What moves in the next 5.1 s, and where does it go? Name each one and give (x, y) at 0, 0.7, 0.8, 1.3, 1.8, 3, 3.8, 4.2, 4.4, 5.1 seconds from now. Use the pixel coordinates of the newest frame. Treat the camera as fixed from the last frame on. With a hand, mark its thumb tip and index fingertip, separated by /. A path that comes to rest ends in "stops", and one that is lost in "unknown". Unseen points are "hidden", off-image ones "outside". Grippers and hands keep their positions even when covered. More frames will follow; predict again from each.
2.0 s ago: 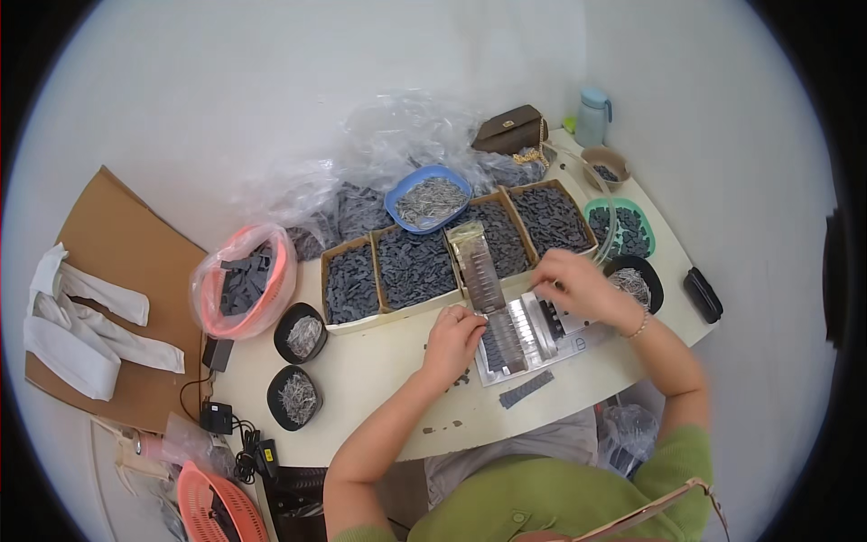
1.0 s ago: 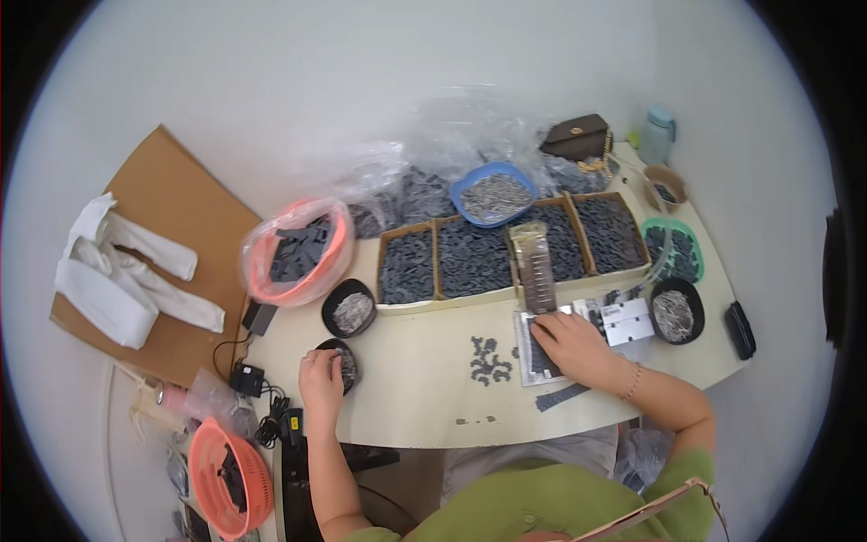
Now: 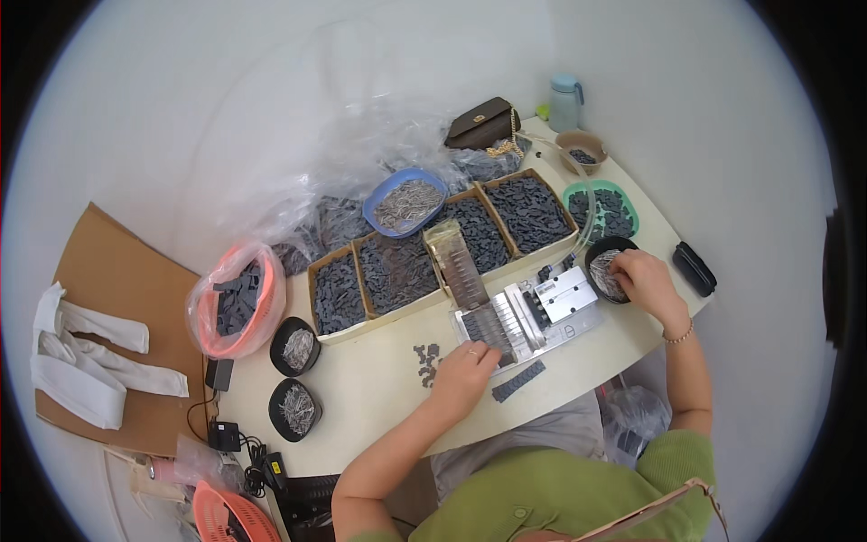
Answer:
left hand: (487, 365)/(495, 353) (501, 379)/(475, 327) (471, 366)/(446, 318) (305, 354)/(303, 351) (299, 360)/(297, 361) (497, 367)/(495, 345) (508, 361)/(479, 319) (487, 365)/(470, 324) (462, 349)/(452, 321) outside/(515, 540)
right hand: (622, 276)/(620, 273) (511, 352)/(502, 347) (513, 356)/(503, 350) (452, 233)/(449, 232) (428, 210)/(428, 207) (431, 198)/(428, 198) (437, 193)/(437, 193) (489, 303)/(489, 298) (497, 322)/(494, 315) (493, 326)/(482, 312)

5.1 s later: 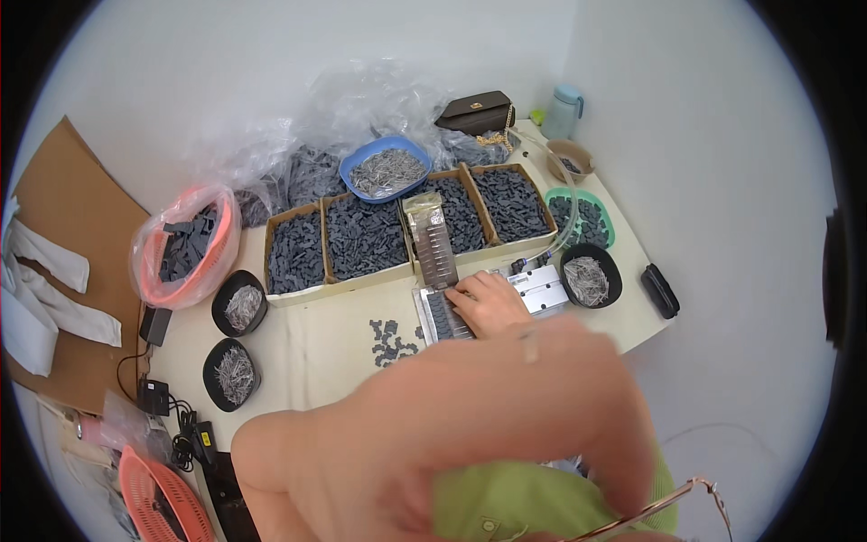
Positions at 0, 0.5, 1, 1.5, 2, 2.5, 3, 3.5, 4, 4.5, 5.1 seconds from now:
hinged brown jig lid: (431, 241) (431, 241) (431, 241) (431, 241) (431, 241) (431, 241) (431, 241) (436, 243) (457, 312) (459, 312) (437, 240)
left hand: outside/(577, 529) (424, 339)/(428, 314) (448, 337)/(448, 297) (461, 368)/(455, 322) (466, 369)/(451, 324) (463, 373)/(457, 326) (459, 371)/(444, 319) (442, 347)/(433, 307) (414, 357)/(421, 340) (412, 347)/(417, 327) (442, 355)/(444, 346)
right hand: (461, 311)/(452, 294) (481, 317)/(465, 297) (473, 320)/(463, 296) (480, 333)/(464, 306) (480, 330)/(466, 305) (461, 321)/(462, 311) (461, 322)/(464, 313) (431, 191)/(437, 185) (475, 375)/(466, 363) (478, 363)/(468, 357) (463, 265)/(446, 249)

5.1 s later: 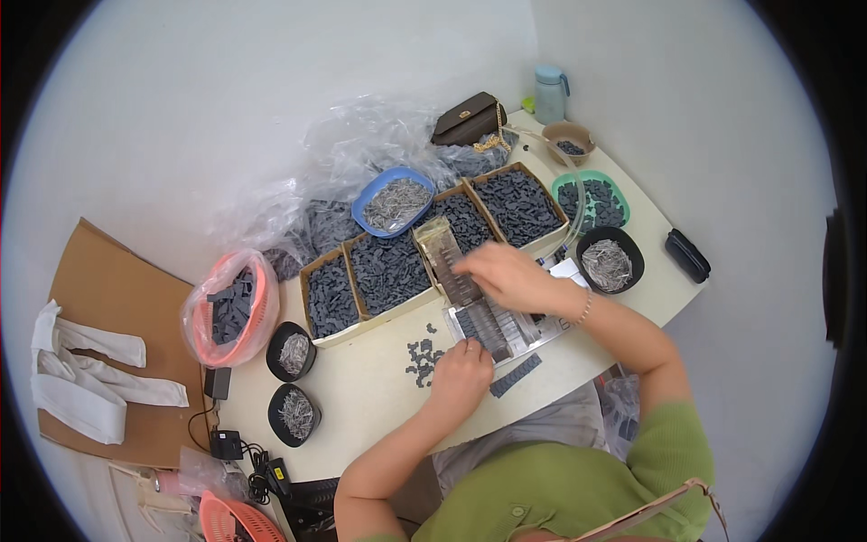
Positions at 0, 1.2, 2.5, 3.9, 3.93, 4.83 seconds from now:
dark gray link strip: (469, 327) (505, 368) stops
left hand: (478, 365)/(478, 357) (477, 384)/(476, 377) (362, 293)/(367, 281) (441, 308)/(444, 301) (452, 326)/(456, 316) (431, 332)/(440, 323)
right hand: (479, 279)/(459, 267) (515, 373)/(503, 361) (518, 278)/(503, 271) (480, 236)/(483, 236) (479, 238)/(480, 237) (500, 354)/(483, 346)

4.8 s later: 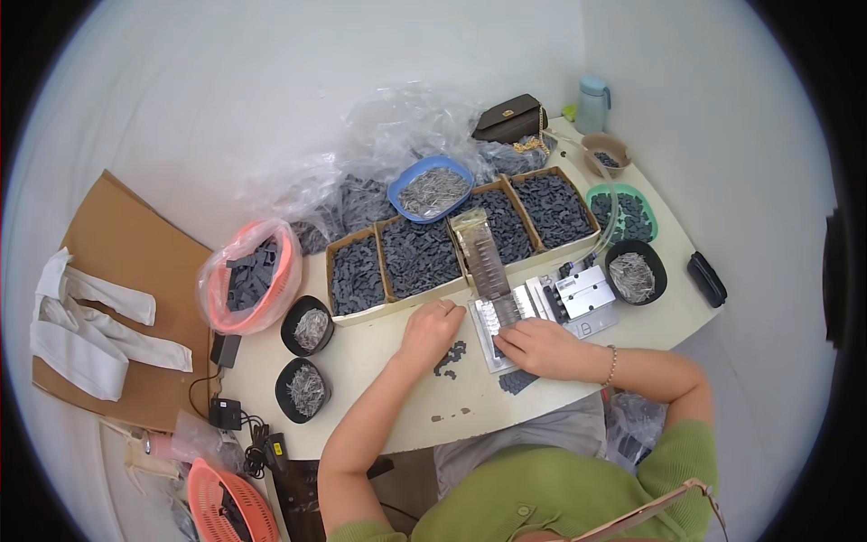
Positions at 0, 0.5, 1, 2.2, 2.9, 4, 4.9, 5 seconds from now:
left hand: (451, 324)/(462, 315) (483, 340)/(490, 330) (475, 366)/(484, 346) (480, 319)/(480, 313) (460, 373)/(479, 351) (444, 382)/(446, 366) (478, 341)/(488, 325) (481, 342)/(490, 327)
right hand: (517, 353)/(503, 343) (520, 346)/(511, 343) (455, 328)/(448, 325) (513, 334)/(498, 326) (443, 334)/(442, 329) (508, 339)/(499, 317) (504, 323)/(497, 315) (504, 323)/(499, 316)

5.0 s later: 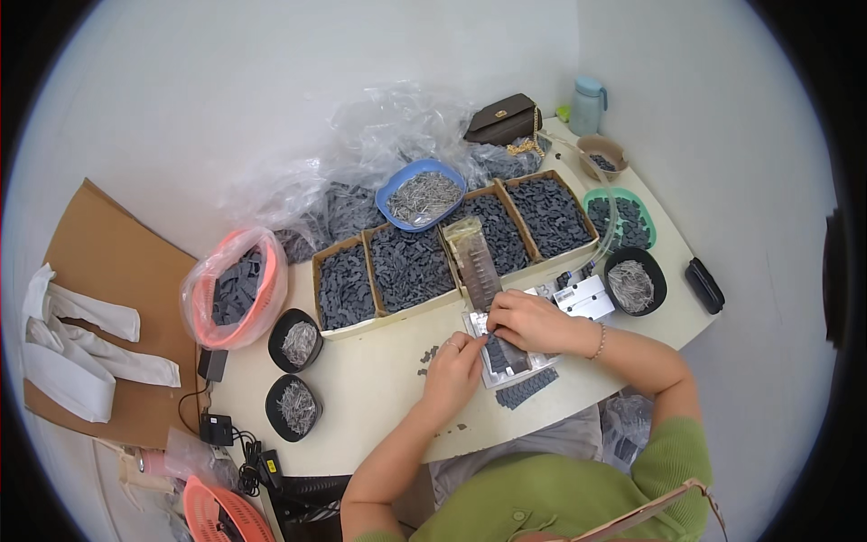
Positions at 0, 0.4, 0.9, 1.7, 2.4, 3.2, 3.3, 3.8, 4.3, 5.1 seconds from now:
left hand: (475, 354)/(485, 339) (478, 360)/(487, 342) (475, 359)/(486, 342) (465, 347)/(473, 334) (461, 341)/(465, 333) (477, 344)/(485, 327) (476, 345)/(485, 326) (476, 347)/(480, 325) (441, 387)/(432, 356) (275, 410)/(272, 410)
right hand: (499, 335)/(494, 327) (497, 327)/(492, 321) (499, 336)/(496, 328) (501, 341)/(494, 330) (496, 346)/(489, 329) (633, 210)/(630, 204) (632, 215)/(630, 210) (622, 217)/(622, 211) (504, 320)/(498, 310) (561, 298)/(548, 283)

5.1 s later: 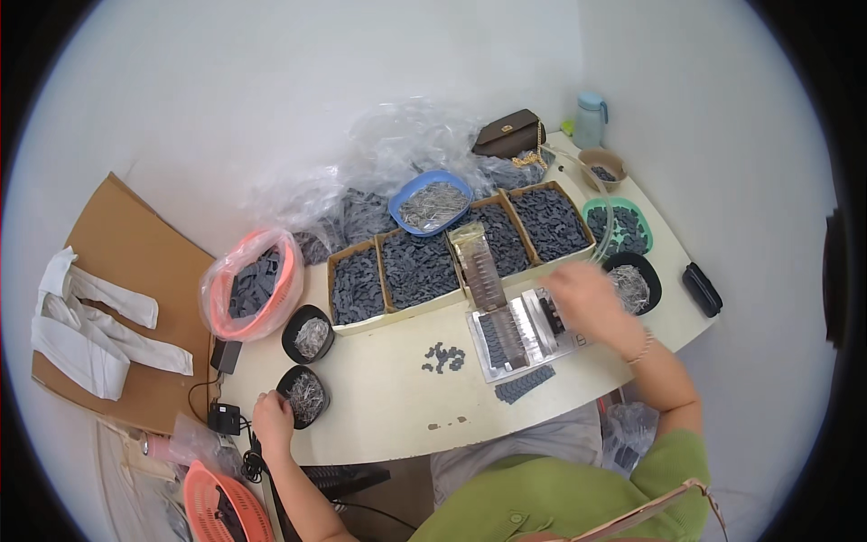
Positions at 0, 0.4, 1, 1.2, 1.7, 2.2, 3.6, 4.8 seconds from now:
dark gray link strip: (523, 381) (523, 381) (523, 381) (523, 381) (530, 379) (510, 358) (497, 372) hidden
left hand: (285, 400)/(282, 400) (479, 367)/(478, 363) (507, 386)/(505, 351) (501, 380)/(497, 343) (507, 406)/(512, 388) (485, 365)/(489, 360) (485, 377)/(486, 371) (489, 381)/(492, 375)
right hand: (560, 299)/(548, 284) (623, 293)/(621, 286) (617, 273)/(618, 267) (571, 301)/(569, 294) (528, 354)/(514, 349) (510, 368)/(502, 355) (503, 375)/(502, 367) (511, 379)/(506, 373)

